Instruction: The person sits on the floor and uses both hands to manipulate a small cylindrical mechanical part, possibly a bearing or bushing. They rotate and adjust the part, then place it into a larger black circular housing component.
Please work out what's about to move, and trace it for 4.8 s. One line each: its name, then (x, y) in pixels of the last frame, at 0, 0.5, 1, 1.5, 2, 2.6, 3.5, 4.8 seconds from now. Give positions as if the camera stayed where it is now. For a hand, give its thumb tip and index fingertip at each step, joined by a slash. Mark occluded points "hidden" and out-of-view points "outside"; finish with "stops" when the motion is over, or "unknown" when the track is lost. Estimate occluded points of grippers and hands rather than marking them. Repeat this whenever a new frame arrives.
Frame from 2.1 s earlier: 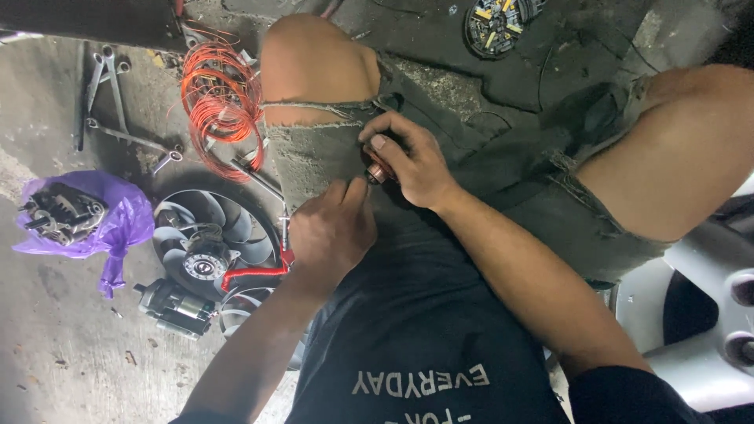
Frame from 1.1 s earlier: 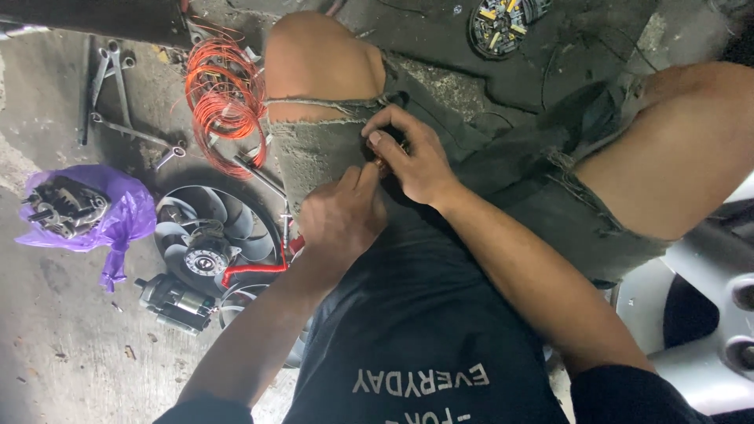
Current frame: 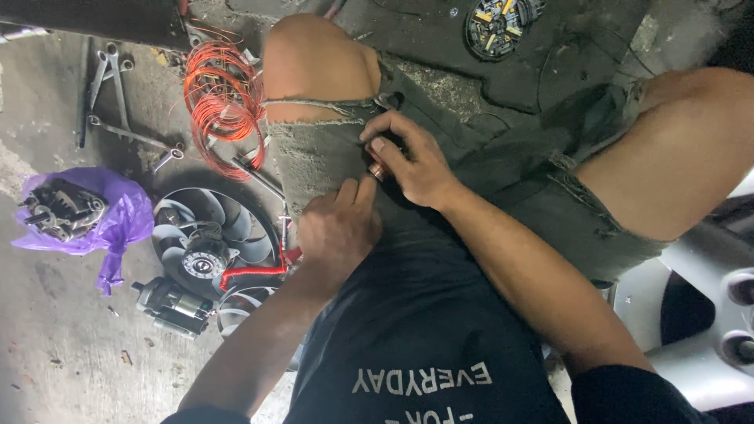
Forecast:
left hand: (360, 203)/(366, 195) (356, 187)/(368, 187) (363, 187)/(357, 201) (372, 176)/(367, 192) (359, 190)/(362, 202) (349, 184)/(360, 192) (351, 196)/(358, 195) (363, 184)/(359, 198)

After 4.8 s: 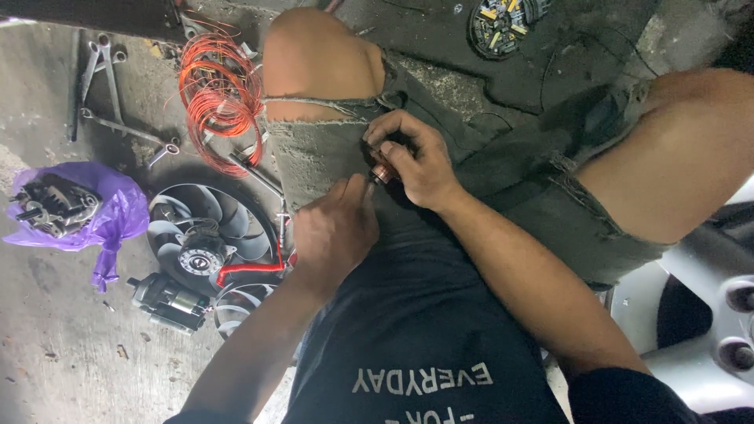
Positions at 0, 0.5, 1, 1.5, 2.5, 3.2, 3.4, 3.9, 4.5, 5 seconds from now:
red-handled scraping tool: (292, 259) (298, 253) (298, 253) (305, 251) (299, 259) (300, 263) (300, 264) (302, 264) (298, 273) (301, 262)
left hand: (364, 188)/(359, 201) (366, 179)/(363, 191) (361, 180)/(366, 191) (373, 189)/(374, 175) (371, 189)/(369, 195) (368, 198)/(368, 196) (366, 199)/(366, 195) (370, 197)/(369, 192) (360, 212)/(362, 201) (373, 187)/(369, 194)

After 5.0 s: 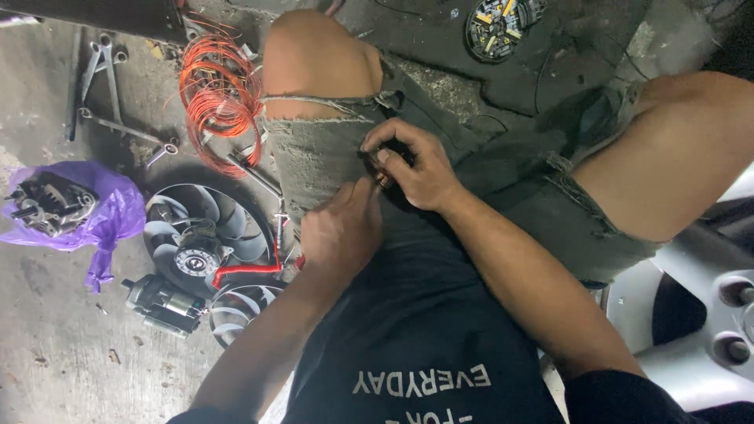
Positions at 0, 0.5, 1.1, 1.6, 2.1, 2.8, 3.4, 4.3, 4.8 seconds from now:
red-handled scraping tool: (299, 261) (301, 259) (296, 264) (304, 257) (312, 253) (310, 253) (308, 254) (311, 250) (308, 260)
left hand: (371, 186)/(367, 194) (371, 184)/(368, 193) (360, 201)/(367, 195) (369, 182)/(369, 195) (380, 178)/(376, 192) (380, 175)/(373, 191) (365, 170)/(368, 189) (377, 175)/(374, 185) (372, 190)/(371, 196)
right hand: (383, 152)/(366, 150) (384, 152)/(367, 149) (384, 154)/(368, 153) (393, 141)/(375, 141) (398, 134)/(380, 136) (392, 141)/(376, 141) (392, 140)/(374, 139) (393, 146)/(374, 139) (387, 139)/(377, 140)

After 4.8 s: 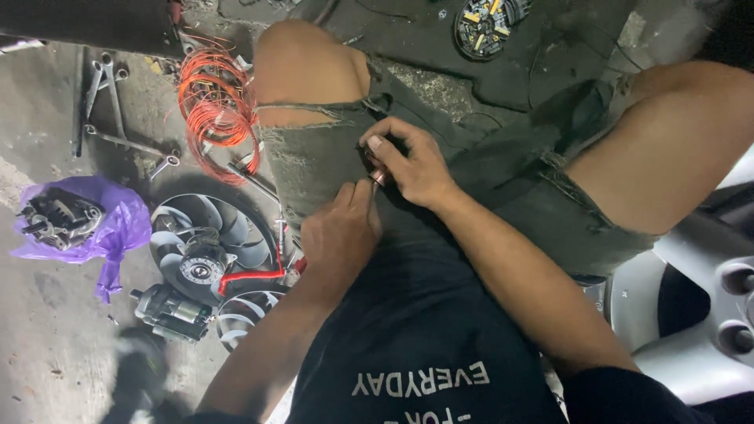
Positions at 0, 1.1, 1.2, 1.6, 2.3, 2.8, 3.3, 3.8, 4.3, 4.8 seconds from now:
small motor armature with copper commutator: (379, 166) (382, 172) (382, 171) (383, 171) (386, 167) (382, 184) (377, 167) (374, 172) (365, 173) (360, 174)
red-handled scraping tool: (300, 265) (297, 263) (299, 262) (300, 260) (304, 261) (300, 262) (297, 263) (289, 271) (285, 271) (278, 275)
left hand: (362, 194)/(362, 200) (370, 186)/(361, 202) (370, 183)/(362, 199) (367, 184)/(367, 190) (373, 184)/(365, 197) (363, 215)/(362, 200) (365, 199)/(362, 187) (350, 199)/(354, 206) (343, 201)/(350, 198) (338, 201)/(343, 210)
right hand: (375, 143)/(365, 145) (378, 150)/(365, 150) (380, 149)/(364, 152) (383, 148)/(368, 155) (383, 142)/(374, 150) (373, 167)/(367, 171) (374, 152)/(357, 149) (375, 148)/(353, 158) (364, 151)/(345, 160) (358, 153)/(341, 161)

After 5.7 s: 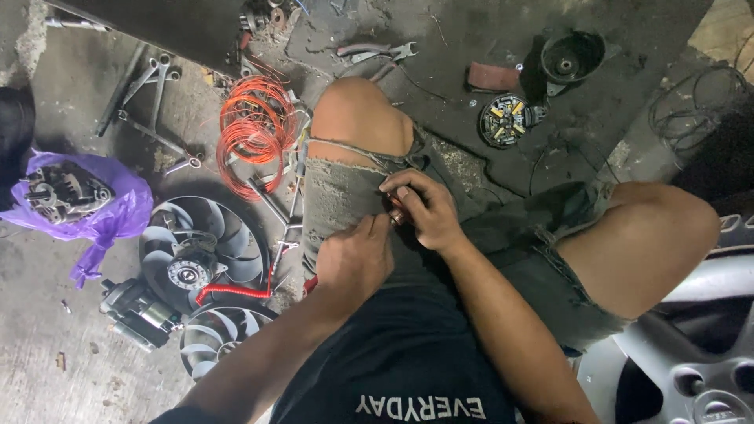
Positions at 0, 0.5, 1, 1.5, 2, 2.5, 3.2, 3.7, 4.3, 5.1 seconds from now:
left hand: (378, 229)/(381, 233) (381, 229)/(383, 233) (380, 228)/(381, 233) (384, 222)/(383, 231) (384, 221)/(376, 231) (377, 226)/(376, 229) (373, 226)/(375, 218) (373, 232)/(370, 227) (371, 230)/(371, 229) (385, 230)/(377, 239)

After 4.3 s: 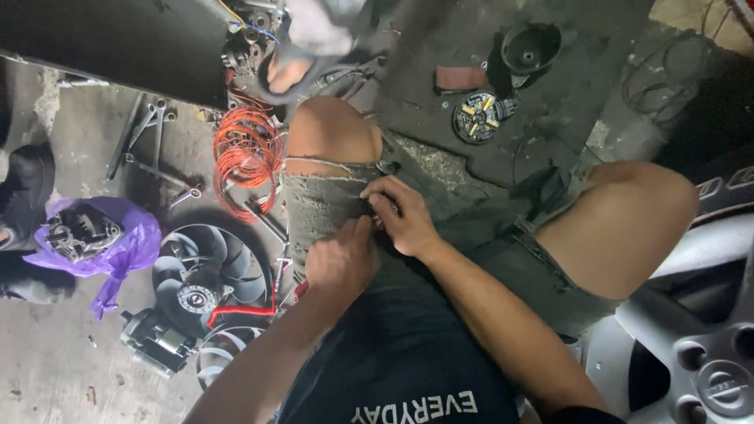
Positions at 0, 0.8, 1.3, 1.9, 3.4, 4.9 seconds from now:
left hand: (363, 233)/(364, 233) (375, 231)/(369, 241) (371, 236)/(364, 249) (364, 252)/(366, 243) (366, 239)/(368, 243) (358, 235)/(363, 233)

